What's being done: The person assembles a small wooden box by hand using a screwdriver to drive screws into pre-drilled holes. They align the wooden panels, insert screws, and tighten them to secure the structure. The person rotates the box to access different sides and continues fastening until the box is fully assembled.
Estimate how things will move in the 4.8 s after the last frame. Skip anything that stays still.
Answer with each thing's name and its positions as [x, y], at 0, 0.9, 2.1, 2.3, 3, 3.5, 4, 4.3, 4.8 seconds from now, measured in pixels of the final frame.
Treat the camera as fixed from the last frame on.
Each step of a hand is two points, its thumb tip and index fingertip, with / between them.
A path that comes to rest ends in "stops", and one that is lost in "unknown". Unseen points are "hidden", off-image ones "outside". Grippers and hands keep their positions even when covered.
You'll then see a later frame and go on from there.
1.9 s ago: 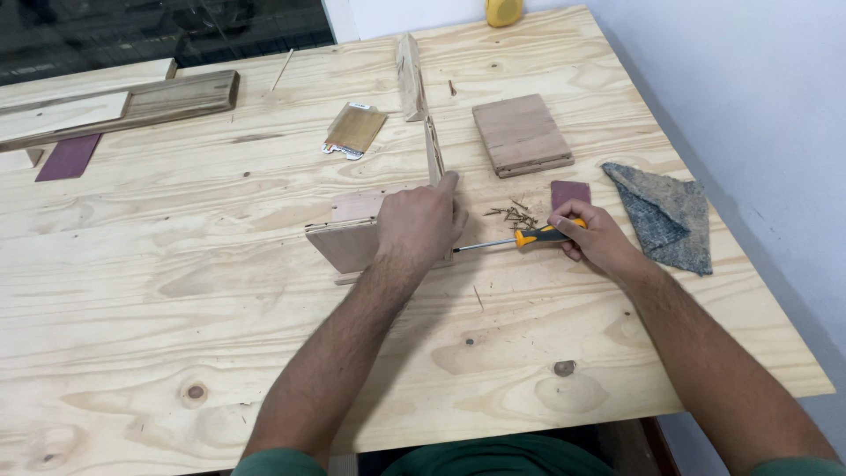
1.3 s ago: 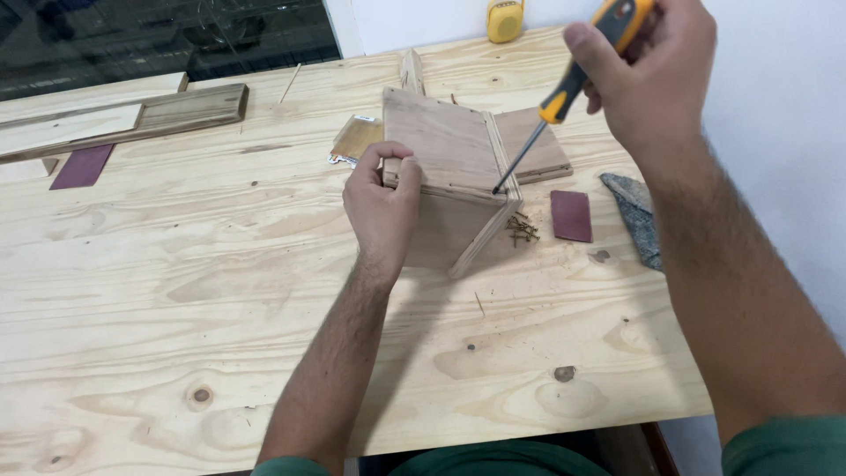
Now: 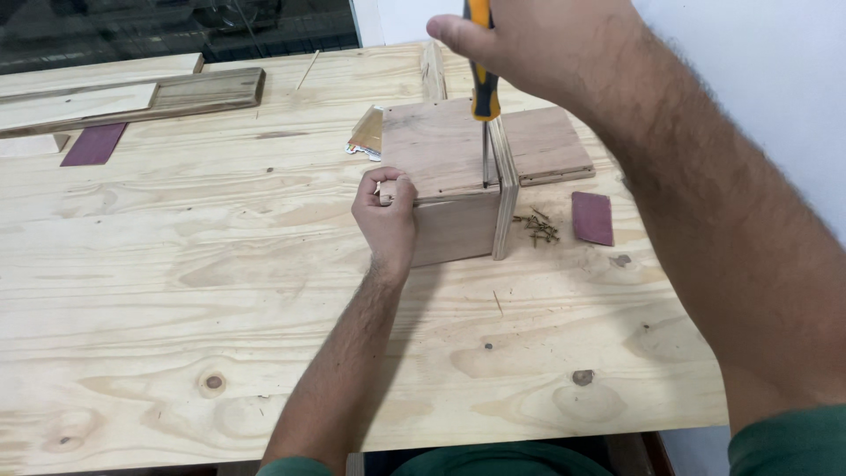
yellow and black screwdriver: [485, 95] [499, 97] [513, 109] [515, 106] [502, 109] [510, 102] [508, 103] [513, 100] [512, 111]
right hand: [445, 34]/[510, 47] [461, 41]/[529, 37] [495, 48]/[515, 58] [503, 41]/[529, 49] [474, 80]/[521, 61] outside outside/[525, 19] outside/[515, 11] outside/[525, 32]

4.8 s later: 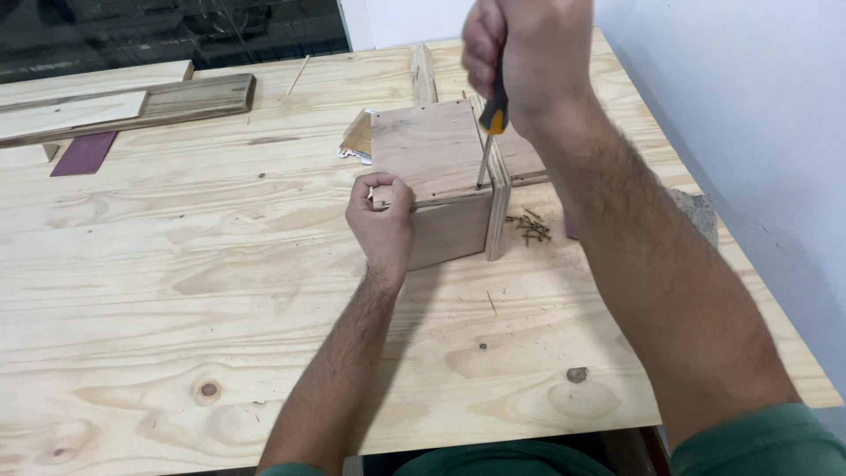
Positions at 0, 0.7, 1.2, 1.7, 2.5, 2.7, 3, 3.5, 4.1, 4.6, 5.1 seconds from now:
yellow and black screwdriver: [496, 111] [499, 108] [488, 117] [495, 99] [494, 109] [492, 104] [489, 115] [501, 103] [494, 103] [512, 107] [490, 110]
right hand: outside/[506, 33] outside/[484, 11] [477, 1]/[493, 43] outside/[492, 14] outside/[493, 33] outside/[482, 25] outside/[474, 49] outside/[498, 33] outside/[476, 26] outside/[509, 30] [471, 35]/[475, 40]

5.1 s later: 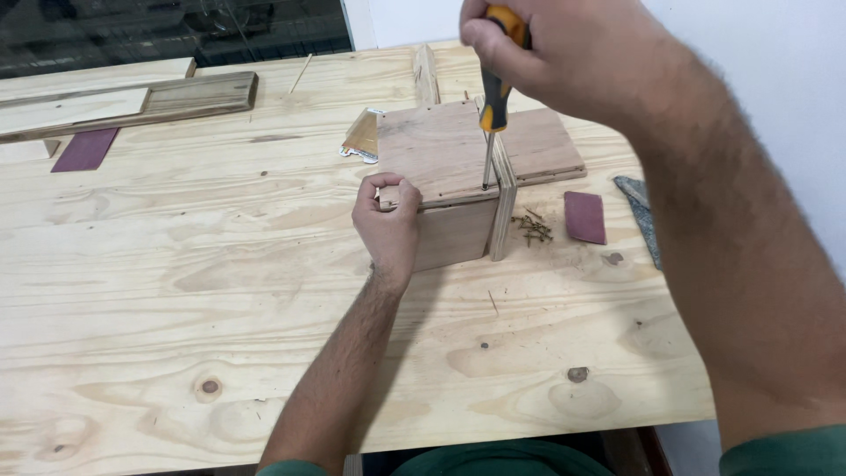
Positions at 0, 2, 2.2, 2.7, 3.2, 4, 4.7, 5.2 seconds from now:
yellow and black screwdriver: [494, 110] hidden [613, 152] [587, 216] hidden hidden [588, 216] [588, 216]

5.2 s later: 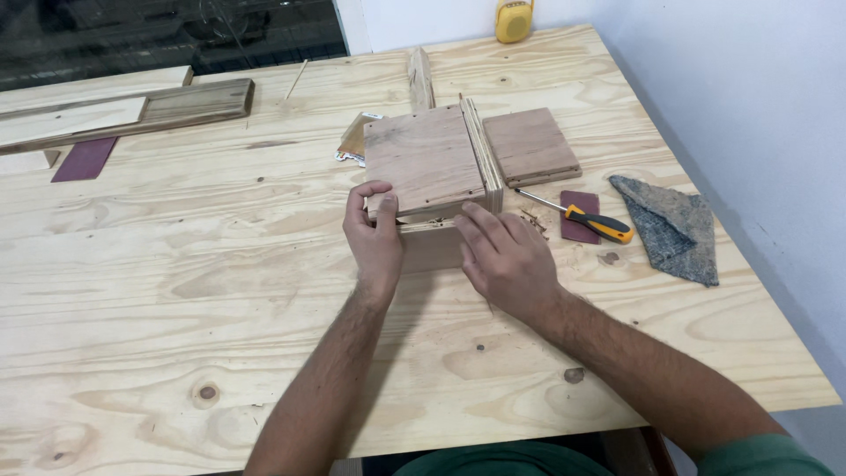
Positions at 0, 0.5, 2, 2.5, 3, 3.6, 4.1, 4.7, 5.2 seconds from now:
yellow and black screwdriver: [582, 217] [582, 217] [582, 217] [582, 217] [581, 215] [590, 176] [554, 169] stops
partly assembled plywood box: [436, 175] [425, 173] [429, 186] [438, 189] [445, 195] [449, 198] stops
plywood side panel: [434, 245] [525, 279] [519, 140] [530, 135] stops
left hand: [384, 196]/[382, 186] [363, 198]/[352, 178] [348, 181]/[349, 157] [405, 194]/[355, 145] [436, 196]/[393, 165] [440, 196]/[400, 170] [440, 194]/[394, 167] [442, 197]/[397, 171] [439, 198]/[402, 175]
right hand: [462, 241]/[457, 217] [565, 288]/[568, 266] [524, 178]/[523, 157] [476, 198]/[480, 183] [598, 239]/[601, 215] [634, 189]/[655, 172] [575, 189]/[596, 168] [561, 189]/[581, 166] [576, 204]/[576, 179]

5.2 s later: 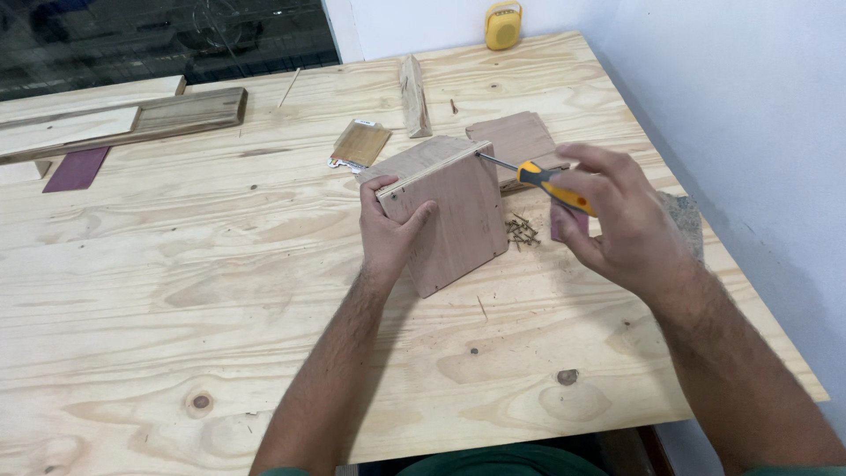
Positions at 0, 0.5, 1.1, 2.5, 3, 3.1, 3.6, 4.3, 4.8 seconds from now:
yellow and black screwdriver: [538, 176] [536, 178] [535, 175] [532, 180] [531, 174] [535, 182] [601, 210] [590, 226] [590, 226]
right hand: [563, 208]/[562, 184] [546, 199]/[552, 179] [542, 193]/[545, 178] [540, 200]/[538, 172] [530, 197]/[551, 167] [541, 202]/[566, 183] [602, 215]/[609, 204] [481, 168]/[494, 160] [488, 168]/[488, 165]

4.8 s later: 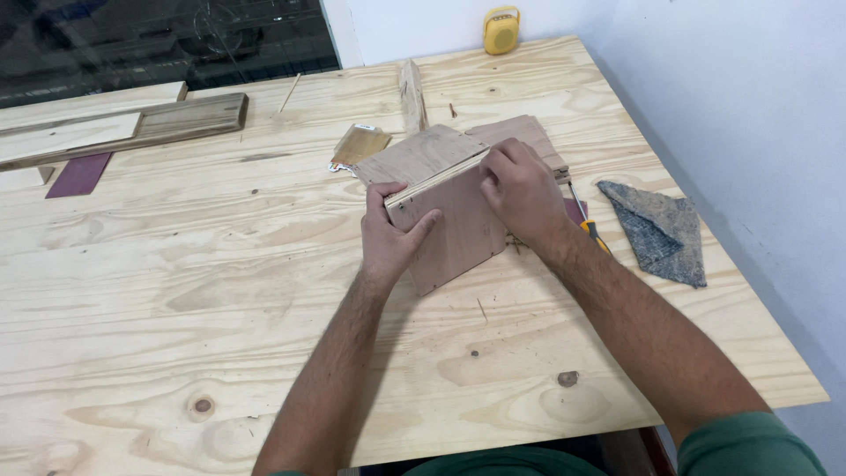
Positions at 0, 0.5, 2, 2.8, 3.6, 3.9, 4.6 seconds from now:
yellow and black screwdriver: [590, 229] [590, 229] [605, 187] [492, 228] [482, 203] [480, 209] [478, 210]
partly assembled plywood box: [439, 202] [439, 202] [427, 198] [422, 197] [414, 196] stops
small brass screw: [410, 201] [412, 202] [403, 206] [399, 205] [391, 203] stops
left hand: [435, 214]/[395, 186] [436, 213]/[396, 186] [424, 204]/[388, 190] [425, 203]/[388, 191] [416, 199]/[379, 190] stops
right hand: [486, 172]/[486, 169] [487, 174]/[487, 170] [616, 200]/[645, 185] [514, 249]/[545, 226] [518, 210]/[516, 189] [514, 216]/[511, 196] [508, 233]/[516, 193]

